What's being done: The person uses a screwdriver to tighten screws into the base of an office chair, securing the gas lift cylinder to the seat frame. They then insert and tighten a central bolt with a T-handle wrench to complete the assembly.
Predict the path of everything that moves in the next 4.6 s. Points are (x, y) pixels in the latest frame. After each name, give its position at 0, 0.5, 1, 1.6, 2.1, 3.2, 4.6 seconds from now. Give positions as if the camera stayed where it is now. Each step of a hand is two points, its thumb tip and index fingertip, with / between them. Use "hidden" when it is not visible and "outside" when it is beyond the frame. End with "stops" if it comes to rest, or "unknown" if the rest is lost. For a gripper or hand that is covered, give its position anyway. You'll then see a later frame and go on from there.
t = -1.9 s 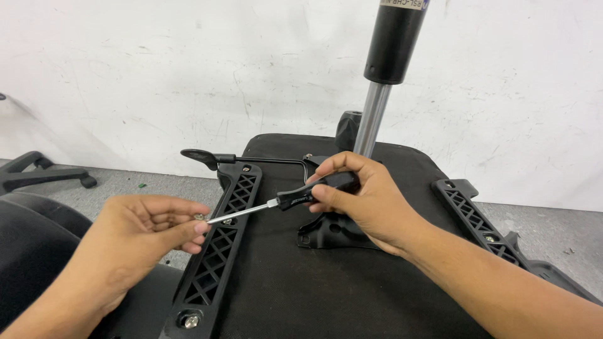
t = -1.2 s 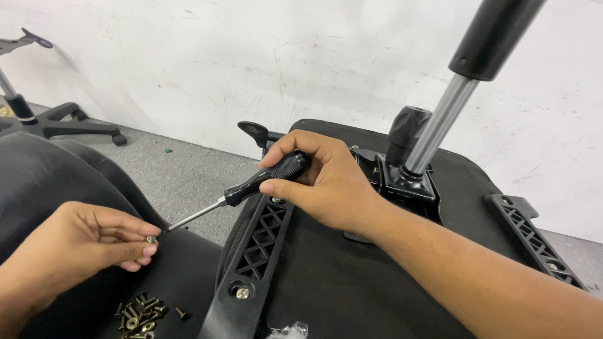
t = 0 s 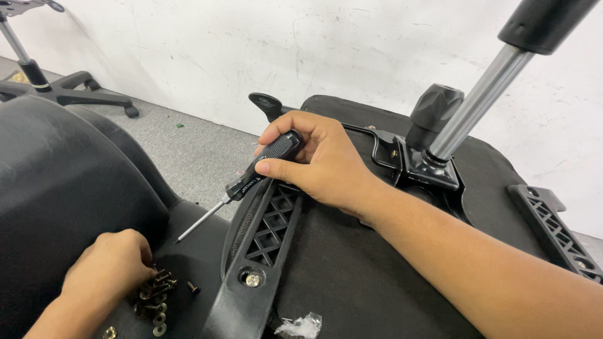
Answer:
black-handled screwdriver: (236, 189) (275, 175) (433, 128) (519, 169) (541, 171) (534, 177) (535, 179)
left hand: (153, 275)/(147, 265) (195, 205)/(184, 207) (348, 136)/(336, 138) (380, 132)/(383, 123) (365, 142)/(367, 137) (353, 126)/(371, 111) (411, 92)/(411, 94)
right hand: (260, 168)/(261, 147) (306, 155)/(311, 134) (493, 90)/(502, 65) outside outside outside outside

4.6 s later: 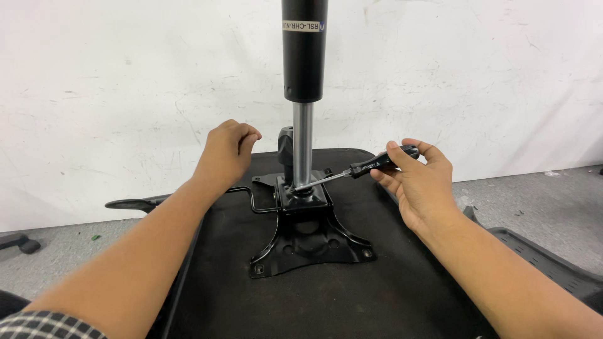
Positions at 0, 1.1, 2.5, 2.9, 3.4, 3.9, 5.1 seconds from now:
black-handled screwdriver: (359, 169) (381, 171) (368, 177) (311, 204) (253, 245) (205, 248) (63, 298)
brass-colored screw: hidden (277, 184) (238, 231) (210, 256) (138, 274) (86, 302) outside
left hand: (253, 136)/(255, 137) (287, 190)/(285, 179) (244, 213)/(250, 217) (208, 236)/(218, 234) (140, 275)/(146, 262) (81, 311)/(91, 292) outside
right hand: (392, 145)/(400, 143) (424, 120)/(422, 136) (405, 128)/(402, 143) (341, 167)/(346, 177) (283, 234)/(286, 221) (230, 247)/(234, 232) (75, 281)/(82, 258)

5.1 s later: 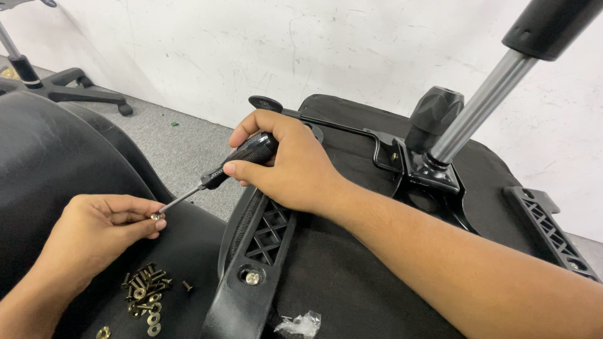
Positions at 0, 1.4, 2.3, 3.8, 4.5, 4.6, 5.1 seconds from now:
black-handled screwdriver: (213, 179) (217, 181) (442, 165) (516, 232) (561, 236) (589, 239) outside
left hand: (160, 220)/(164, 212) (152, 254)/(149, 237) (390, 156)/(384, 161) (483, 235)/(452, 229) (460, 175)/(424, 154) (455, 169)/(425, 151) (454, 170)/(428, 158)
right hand: (228, 168)/(236, 148) (225, 178)/(232, 153) (472, 175)/(483, 160) (553, 176)/(538, 172) outside outside outside

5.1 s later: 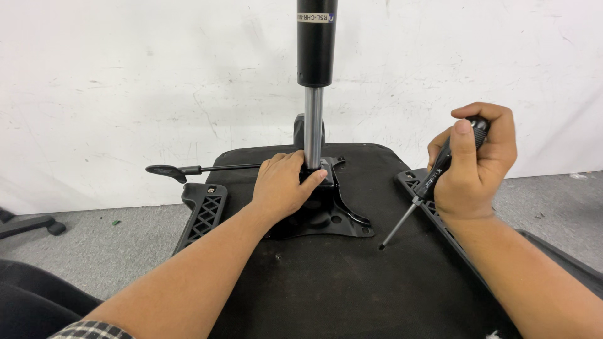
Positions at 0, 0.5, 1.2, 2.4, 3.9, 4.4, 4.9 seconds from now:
black-handled screwdriver: (424, 190) (398, 197) (398, 197) (385, 190) (327, 265) (347, 268) (358, 315)
right hand: (459, 119)/(455, 121) (406, 141)/(408, 118) (401, 144)/(411, 125) (367, 155)/(371, 144) (334, 279)/(304, 247) (349, 293)/(329, 267) (362, 337)/(323, 303)

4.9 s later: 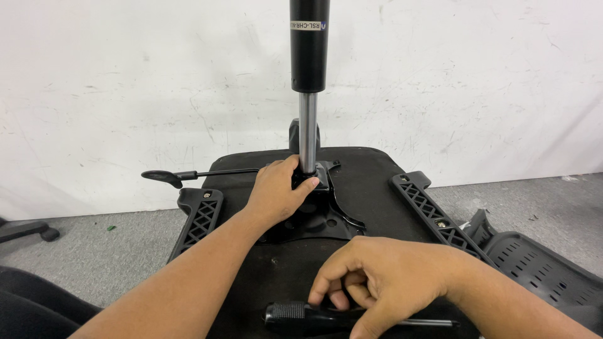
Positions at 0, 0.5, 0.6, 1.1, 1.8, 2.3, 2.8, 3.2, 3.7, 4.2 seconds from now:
black-handled screwdriver: (356, 320) (319, 337) (318, 336) (317, 309) (290, 331) (289, 330) hidden hidden hidden hidden
right hand: outside/(320, 308) outside/(301, 325) outside/(296, 326) (316, 334)/(284, 269) (330, 328)/(283, 323) (337, 333)/(299, 323) outside outside outside (359, 222)/(362, 224)

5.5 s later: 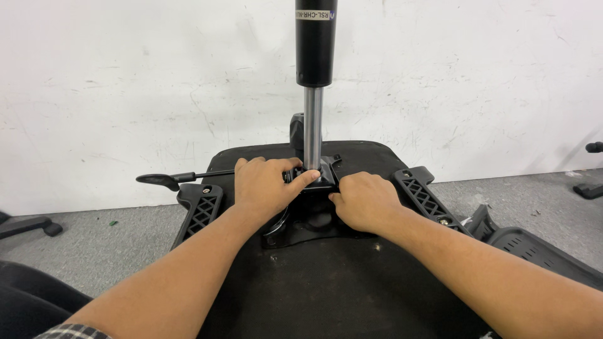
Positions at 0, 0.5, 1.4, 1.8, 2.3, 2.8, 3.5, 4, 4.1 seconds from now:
chair tilt mechanism with gas lift cylinder: (312, 169) (313, 165) (323, 172) (325, 172) (325, 166) (325, 166) (317, 163) stops
left hand: (320, 179)/(295, 170) (323, 174)/(298, 170) (333, 178)/(306, 180) (323, 183)/(302, 173) (303, 188)/(289, 187) (295, 181)/(278, 192) (297, 210)/(265, 181) (285, 208)/(270, 187) (281, 216)/(271, 190)
right hand: (331, 197)/(351, 207) (335, 190)/(351, 211) (343, 200)/(365, 203) (346, 197)/(359, 197) (350, 185)/(358, 176) (318, 216)/(347, 164) (318, 204)/(333, 155) stops

